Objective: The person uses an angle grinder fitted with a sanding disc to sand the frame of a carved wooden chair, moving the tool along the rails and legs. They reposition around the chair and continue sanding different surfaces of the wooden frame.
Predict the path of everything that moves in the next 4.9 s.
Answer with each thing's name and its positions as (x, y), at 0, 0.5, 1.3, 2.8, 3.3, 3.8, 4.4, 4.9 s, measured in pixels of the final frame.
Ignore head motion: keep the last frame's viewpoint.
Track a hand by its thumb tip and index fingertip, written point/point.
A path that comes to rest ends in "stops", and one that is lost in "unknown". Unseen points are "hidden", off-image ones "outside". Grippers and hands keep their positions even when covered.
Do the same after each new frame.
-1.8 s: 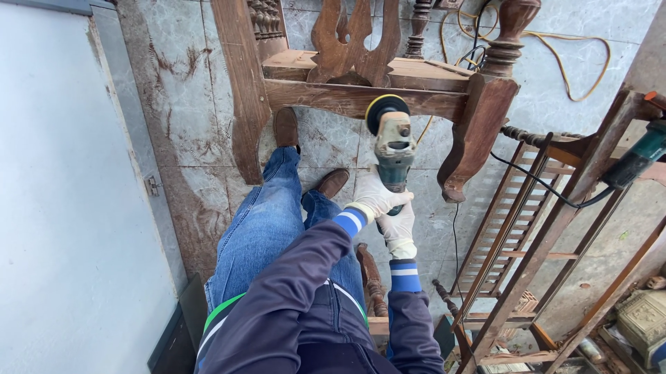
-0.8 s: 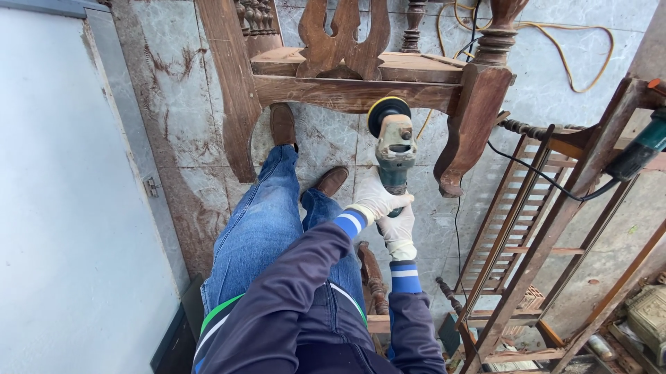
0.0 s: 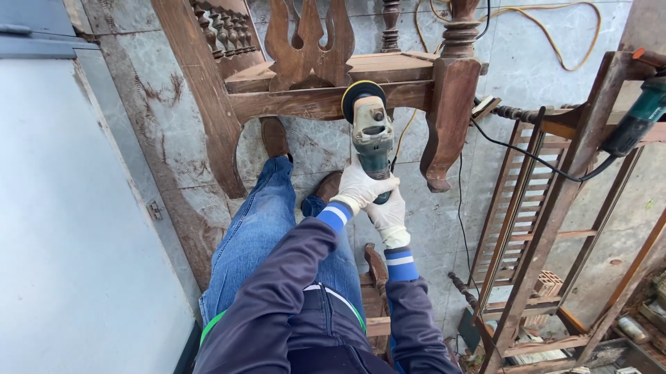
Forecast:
angle grinder with yellow-rimmed sanding disc: (371, 139) (418, 136) (388, 142) (265, 131) (232, 125) (258, 123) (254, 118) (212, 127)
left hand: (396, 181)/(373, 159) (422, 182)/(399, 158) (400, 189)/(375, 166) (297, 161)/(287, 148) (268, 149)/(259, 140) (285, 154)/(277, 141) (283, 152)/(271, 139) (247, 146)/(239, 136)
right hand: (358, 197)/(385, 172) (384, 187)/(403, 174) (363, 198)/(382, 180) (270, 189)/(295, 155) (248, 181)/(267, 145) (263, 182)/(287, 150) (257, 179)/(280, 149) (234, 182)/(255, 142)

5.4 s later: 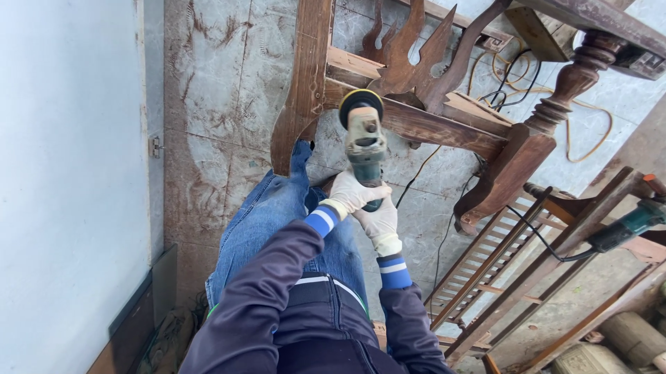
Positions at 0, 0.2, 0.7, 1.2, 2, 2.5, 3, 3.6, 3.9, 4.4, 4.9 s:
angle grinder with yellow-rimmed sanding disc: (365, 148) (347, 140) (352, 138) (347, 134) (384, 147) (371, 133) (386, 136) (398, 146) (349, 121) (385, 117) (339, 133)
left hand: (388, 191)/(374, 174) (374, 181)/(361, 165) (378, 179)/(362, 158) (376, 175)/(361, 157) (399, 193)/(378, 167) (392, 179)/(376, 156) (401, 183)/(383, 161) (406, 193)/(387, 162) (375, 166)/(360, 146) (399, 165)/(378, 141) (371, 174)/(356, 152)
right hand: (349, 203)/(376, 181) (338, 198)/(365, 172) (340, 196)/(367, 170) (340, 194)/(362, 170) (359, 203)/(379, 192) (350, 191)/(374, 176) (360, 193)/(383, 179) (364, 200)/(385, 189) (337, 190)/(361, 168) (358, 180)/(378, 164) (335, 194)/(358, 175)

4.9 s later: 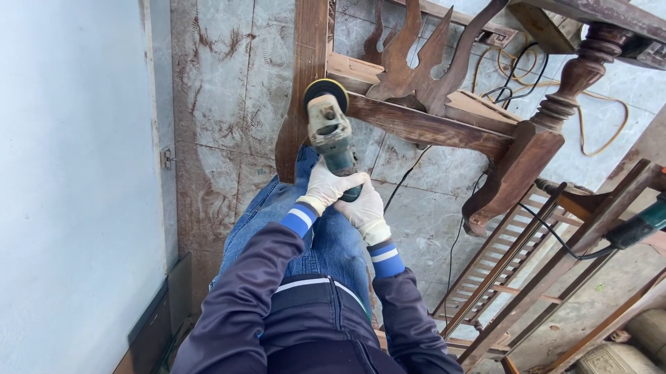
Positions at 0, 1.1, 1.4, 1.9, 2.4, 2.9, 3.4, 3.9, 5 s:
angle grinder with yellow-rimmed sanding disc: (332, 137) (420, 162) (461, 178) (364, 158) (407, 165) (406, 167) (389, 164) (418, 153) (398, 166)
left hand: (364, 176)/(349, 156) (425, 212)/(407, 180) (455, 225)/(437, 191) (387, 204)/(373, 187) (415, 213)/(397, 184) (414, 214)/(396, 185) (404, 210)/(389, 188) (419, 202)/(400, 173) (412, 212)/(397, 183)
right hand: (331, 198)/(353, 178) (381, 213)/(401, 200) (408, 218)/(427, 206) (347, 214)/(373, 196) (371, 214)/(392, 203) (370, 216)/(391, 206) (362, 215)/(384, 207) (375, 205)/(392, 194) (366, 215)/(391, 202)

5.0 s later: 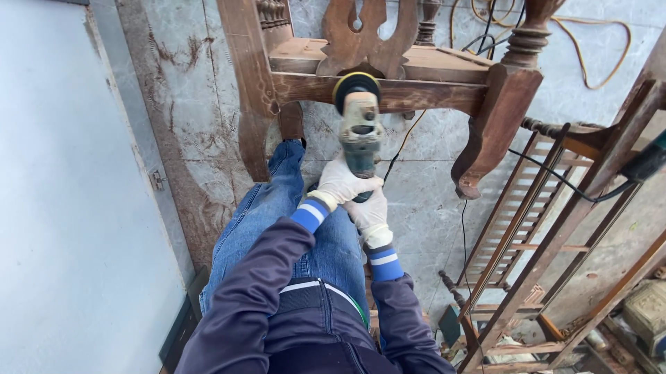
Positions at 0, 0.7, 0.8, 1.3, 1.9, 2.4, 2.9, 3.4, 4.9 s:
angle grinder with yellow-rimmed sanding disc: (360, 136) (396, 144) (403, 145) (453, 145) (451, 140) (462, 137) (452, 145) (513, 150) (527, 152)
left hand: (380, 182)/(363, 154) (414, 192)/(396, 160) (418, 194)/(402, 162) (460, 195)/(439, 161) (458, 190)/(433, 161) (470, 187)/(447, 154) (477, 192)/(455, 170) (535, 200)/(508, 173) (546, 201)/(512, 178)
right hand: (339, 194)/(364, 176) (367, 200)/(388, 186) (370, 200)/(391, 187) (406, 196)/(423, 184) (406, 193)/(424, 179) (413, 192)/(431, 176) (431, 206)/(448, 188) (483, 211)/(497, 191) (494, 213)/(504, 195)

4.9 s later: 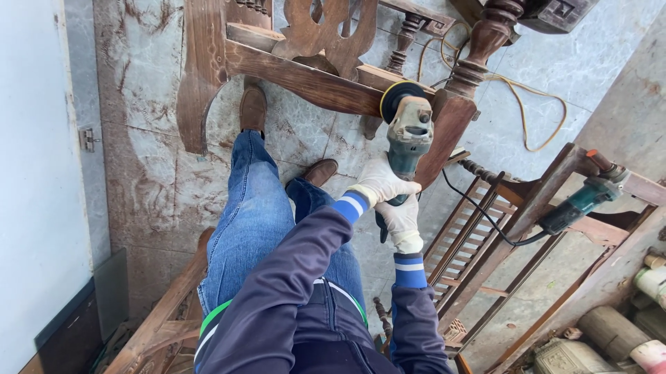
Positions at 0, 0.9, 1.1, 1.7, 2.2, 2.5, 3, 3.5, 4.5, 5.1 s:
angle grinder with yellow-rimmed sanding disc: (409, 139) (411, 137) (414, 130) (413, 142) (411, 145) (420, 130) (341, 143) (395, 153) (417, 140) (418, 129)
left hand: (417, 187)/(397, 166) (419, 185)/(399, 161) (426, 176)/(404, 156) (430, 187)/(408, 166) (427, 190)/(404, 168) (434, 177)/(410, 155) (371, 184)/(354, 164) (412, 195)/(393, 171) (439, 181)/(414, 162) (438, 174)/(411, 155)
right hand: (375, 199)/(391, 184) (376, 194)/(393, 180) (382, 188)/(401, 174) (387, 200)/(405, 186) (384, 204)/(403, 188) (389, 191)/(406, 175) (335, 203)/(359, 185) (371, 207)/(391, 192) (400, 200)/(417, 186) (394, 197)/(408, 178)

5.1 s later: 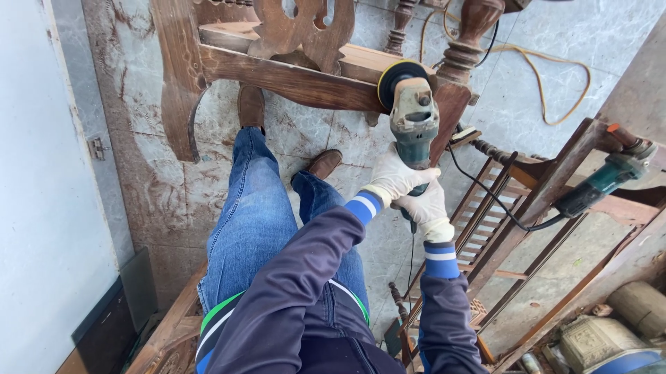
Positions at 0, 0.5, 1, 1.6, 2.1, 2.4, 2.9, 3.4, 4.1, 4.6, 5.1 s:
angle grinder with yellow-rimmed sanding disc: (413, 125) (330, 115) (201, 92) (265, 98) (197, 85) (202, 78) (196, 81) (204, 76) (203, 75) (198, 75) (193, 75)
left hand: (436, 173)/(407, 151) (360, 160)/(342, 140) (239, 127)/(234, 115) (270, 146)/(260, 125) (223, 122)/(220, 110) (227, 118)/(225, 108) (222, 114)/(217, 104) (226, 110)/(223, 95) (218, 111)/(220, 96) (218, 110)/(220, 100) (217, 109)/(214, 96)
right hand: (391, 198)/(405, 176) (328, 183)/(350, 163) (219, 158)/(249, 131) (246, 167)/(273, 150) (206, 154)/(236, 132) (207, 147)/(238, 128) (211, 148)/(239, 124) (213, 145)/(239, 120) (215, 147)/(235, 125) (207, 144)/(231, 125) (205, 144)/(230, 121)

